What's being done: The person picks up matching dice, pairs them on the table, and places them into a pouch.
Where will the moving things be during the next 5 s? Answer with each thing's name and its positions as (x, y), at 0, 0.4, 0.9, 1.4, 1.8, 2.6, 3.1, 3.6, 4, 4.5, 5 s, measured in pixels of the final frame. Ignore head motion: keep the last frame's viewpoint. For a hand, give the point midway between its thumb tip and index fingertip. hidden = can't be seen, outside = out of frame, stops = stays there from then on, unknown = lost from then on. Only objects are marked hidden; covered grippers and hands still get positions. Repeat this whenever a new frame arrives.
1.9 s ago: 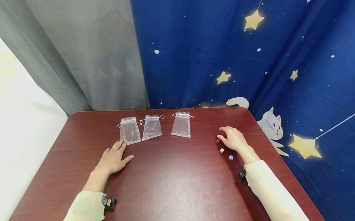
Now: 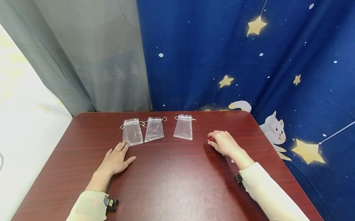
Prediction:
red die: (210, 139) (204, 141) (192, 145) (178, 152) (168, 158) (155, 166) (154, 170) stops
right hand: (205, 140) (198, 142) (187, 146) (173, 155) (163, 160) (150, 168) (150, 173) (150, 173) (151, 166) (165, 157) (179, 145)

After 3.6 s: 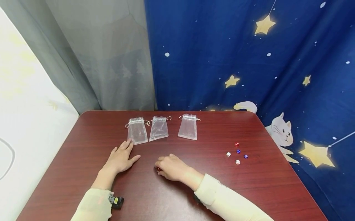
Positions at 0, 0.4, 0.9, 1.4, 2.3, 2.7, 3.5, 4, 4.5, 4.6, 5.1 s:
right hand: (154, 172) (156, 166) (170, 156) (184, 145) (214, 137) (223, 138) (236, 138) (232, 142) stops

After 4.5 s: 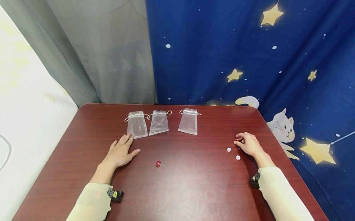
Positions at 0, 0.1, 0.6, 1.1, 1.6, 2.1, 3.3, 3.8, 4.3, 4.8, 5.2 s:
red die: (237, 139) (238, 139) (236, 137) (227, 134) (213, 139) (200, 145) (177, 159) stops
right hand: (233, 140) (233, 141) (232, 139) (223, 135) (208, 141) (196, 146) (172, 162) (172, 162) (174, 156) (176, 139) (177, 135)

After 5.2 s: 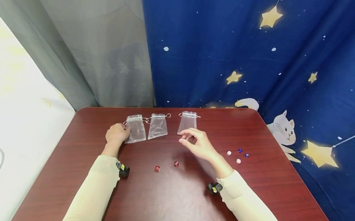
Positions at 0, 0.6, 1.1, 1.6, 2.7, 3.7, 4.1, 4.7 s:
sheer white drawstring pouch: (135, 128) (133, 127) (138, 118) (160, 127) (169, 137) (170, 143) (164, 142) (161, 145)
left hand: (123, 131) (123, 130) (128, 124) (146, 131) (157, 130) (156, 138) (151, 134) (148, 134)
right hand: (176, 139) (179, 140) (179, 140) (180, 135) (177, 134) (174, 138) (173, 142) (173, 168)

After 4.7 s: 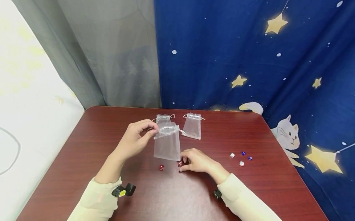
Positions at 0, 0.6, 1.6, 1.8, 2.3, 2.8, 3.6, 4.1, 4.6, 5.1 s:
red die: (161, 167) (161, 167) (161, 167) (161, 167) (161, 167) (161, 167) (161, 168) (167, 161) (180, 134) (175, 124)
red die: (180, 163) (179, 163) (183, 127) (177, 128) (161, 159) (165, 152) (162, 152) (162, 154) stops
sheer white drawstring pouch: (168, 142) (167, 144) (166, 145) (168, 146) (162, 146) (160, 139) (159, 140) (158, 141) stops
right hand: (177, 167) (177, 167) (178, 130) (173, 130) (171, 133) (170, 146) (157, 169) (164, 164) (175, 137) (171, 126)

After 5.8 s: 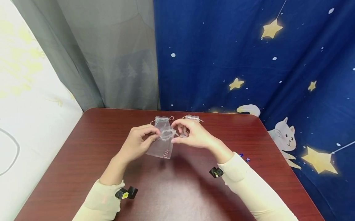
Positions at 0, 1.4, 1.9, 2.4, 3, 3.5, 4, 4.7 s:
red die: (167, 152) (164, 142) (145, 138) (133, 134) stops
red die: (166, 156) (164, 145) (145, 142) (133, 138) stops
sheer white drawstring pouch: (162, 144) (160, 136) (140, 133) (127, 128) stops
left hand: (157, 136) (133, 126) (115, 122) (106, 118) (108, 116) (110, 116) (135, 126) (151, 128)
right hand: (168, 135) (177, 129) (156, 123) (142, 119) (138, 116) (150, 113) (172, 123) (190, 136)

